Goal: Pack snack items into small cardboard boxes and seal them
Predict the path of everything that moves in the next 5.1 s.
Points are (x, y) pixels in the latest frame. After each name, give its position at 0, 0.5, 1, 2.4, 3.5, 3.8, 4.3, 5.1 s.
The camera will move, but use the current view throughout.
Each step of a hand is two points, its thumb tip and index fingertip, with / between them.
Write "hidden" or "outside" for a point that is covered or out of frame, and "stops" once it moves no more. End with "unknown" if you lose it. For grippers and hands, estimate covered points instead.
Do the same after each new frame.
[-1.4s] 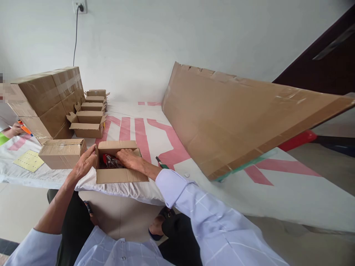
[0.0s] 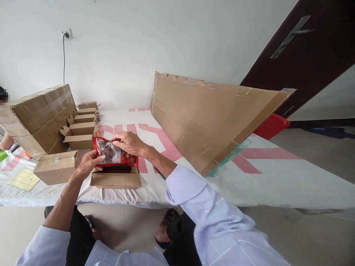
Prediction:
small cardboard box: (116, 176) (116, 176) (116, 176) (116, 176) (116, 176) (116, 176) (116, 176) (138, 168)
red snack packet: (114, 152) (113, 151) (114, 146) (111, 142) (116, 138) (127, 133) (133, 135) (100, 146)
small cardboard box: (57, 168) (57, 168) (57, 168) (57, 168) (57, 168) (91, 163) (97, 163) (90, 173)
left hand: (105, 157)/(105, 154) (104, 157)/(106, 150) (113, 166)/(121, 158) (107, 151)/(106, 152) (112, 148)/(113, 149) (111, 171)/(112, 154) (97, 172)/(106, 154) (129, 179)/(130, 167)

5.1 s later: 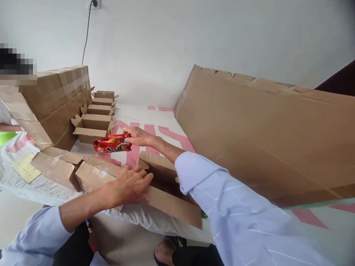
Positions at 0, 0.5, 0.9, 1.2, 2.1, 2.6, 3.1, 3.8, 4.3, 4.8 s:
small cardboard box: (165, 189) (168, 175) (143, 79) (99, 109) (94, 134) (94, 137) (94, 132) (98, 120) (98, 122) (93, 125)
red snack packet: (112, 143) (127, 131) (113, 142) (103, 149) (109, 135) (108, 136) (113, 120) stops
left hand: (146, 195)/(149, 180) (135, 171)/(136, 180) (103, 128)/(105, 125) (70, 131)/(75, 131) (70, 144)/(71, 146) (85, 151)/(83, 149) (90, 142)/(87, 141) (94, 126)/(91, 124) (89, 131)/(89, 122) (89, 143)/(88, 134)
right hand: (127, 141)/(127, 138) (138, 130)/(140, 126) unknown

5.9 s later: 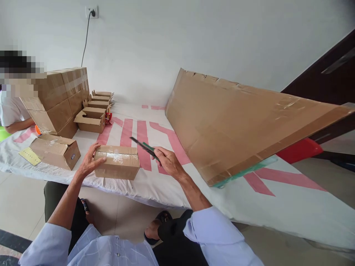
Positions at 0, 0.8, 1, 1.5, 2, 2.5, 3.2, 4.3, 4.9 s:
small cardboard box: (116, 162) (118, 162) (118, 162) (118, 162) (119, 161) (121, 157) (120, 160) (123, 159) (125, 161)
green utility knife: (148, 150) (119, 145) (117, 145) (118, 144) (138, 144) (167, 165) hidden (177, 173) (177, 173)
left hand: (104, 157)/(102, 147) (102, 155)/(103, 154) (103, 156)/(103, 153) (103, 155)/(104, 151) (104, 154)/(105, 150) (105, 160)/(107, 141) (103, 166)/(108, 146) (95, 154)/(102, 153) (118, 158)/(113, 158)
right hand: (154, 150)/(152, 156) (125, 144)/(129, 150) (123, 144)/(128, 150) (122, 143)/(126, 149) (141, 143)/(150, 149) (170, 170)/(168, 167) (129, 169)/(128, 142) (147, 160)/(143, 154) (141, 158)/(136, 152)

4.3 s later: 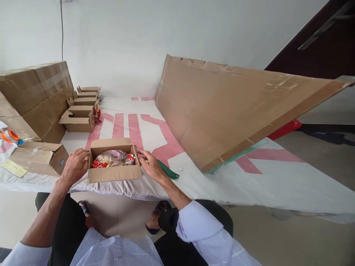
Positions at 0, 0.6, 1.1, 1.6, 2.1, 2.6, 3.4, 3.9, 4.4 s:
small cardboard box: (114, 162) (116, 164) (118, 165) (116, 169) (114, 176) stops
clear and red rice cracker bag: (113, 159) (119, 157) (116, 152) (110, 137) (122, 137) (115, 132) (102, 117) (102, 121) (106, 123)
left hand: (85, 159)/(92, 156) (110, 160)/(105, 161) (106, 150)/(101, 158) (99, 136)/(99, 141) (111, 145)/(106, 131) (107, 147)/(103, 134) (95, 137)/(96, 129) (97, 138)/(95, 132) (104, 144)/(101, 130)
right hand: (140, 157)/(135, 151) (133, 157)/(128, 150) (134, 154)/(129, 145) (126, 150)/(126, 139) (128, 140)/(120, 130) (127, 123)/(122, 122) (111, 129)/(106, 126) (109, 132)/(107, 130) (116, 132)/(117, 131)

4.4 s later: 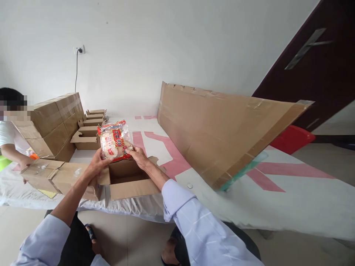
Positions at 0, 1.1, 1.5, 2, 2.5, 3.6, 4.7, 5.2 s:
small cardboard box: (133, 179) (133, 179) (156, 181) (154, 156) (103, 150) (87, 152) (93, 136) (93, 138)
clear and red rice cracker bag: (114, 141) (114, 152) (96, 152) (88, 144) (94, 137) (92, 126) stops
left hand: (113, 160)/(109, 148) (109, 155)/(111, 149) (93, 149)/(90, 150) (88, 144)/(83, 146) (90, 141)/(88, 141) (84, 158)/(86, 156) (94, 141)/(91, 138) unknown
right hand: (124, 150)/(124, 148) (120, 150)/(118, 150) (147, 170)/(139, 157) (152, 141)/(150, 143) (109, 138)/(108, 141) (151, 182)/(147, 182) (152, 182)/(148, 185) unknown

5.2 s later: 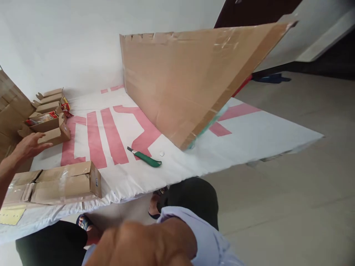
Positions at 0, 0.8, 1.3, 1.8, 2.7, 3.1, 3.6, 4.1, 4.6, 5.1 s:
small cardboard box: (65, 183) (65, 183) (65, 183) (83, 189) (94, 188) stops
small cardboard box: (19, 189) outside (0, 221) (8, 215) outside stops
green utility knife: (145, 158) (142, 161) (140, 154) (108, 168) (119, 167) (115, 168) (119, 168) (114, 169) (89, 175) (86, 174)

